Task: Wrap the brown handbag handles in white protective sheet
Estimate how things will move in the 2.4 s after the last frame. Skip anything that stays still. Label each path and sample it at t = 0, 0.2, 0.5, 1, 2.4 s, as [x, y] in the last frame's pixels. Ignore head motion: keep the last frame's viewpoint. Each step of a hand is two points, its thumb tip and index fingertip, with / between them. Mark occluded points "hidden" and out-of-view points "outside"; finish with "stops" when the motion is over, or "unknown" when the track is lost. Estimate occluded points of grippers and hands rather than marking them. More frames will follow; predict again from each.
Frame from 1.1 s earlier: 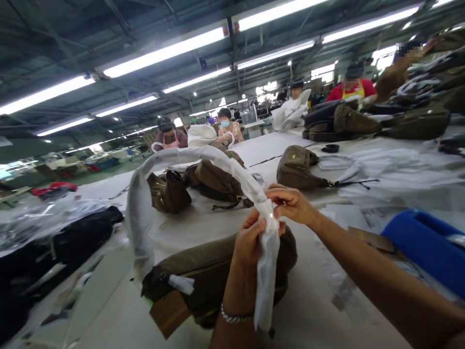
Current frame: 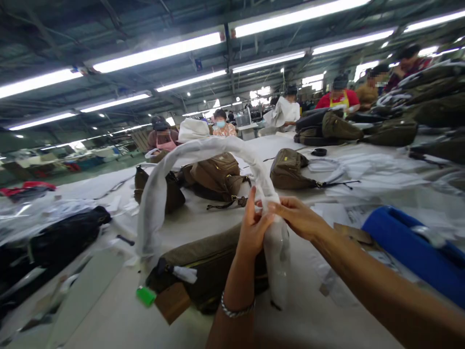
olive brown handbag: [211, 267] [210, 270] [212, 267] [214, 259] [220, 263]
white protective sheet: [211, 146] [210, 152] [200, 150] [206, 149] [231, 161]
left hand: [270, 214]/[253, 191] [273, 215]/[254, 191] [266, 213]/[250, 190] [263, 209]/[250, 191] [185, 255]/[171, 245]
right hand: [272, 206]/[261, 209] [268, 206]/[259, 208] [271, 199]/[256, 207] [270, 198]/[255, 203] [274, 204]/[273, 198]

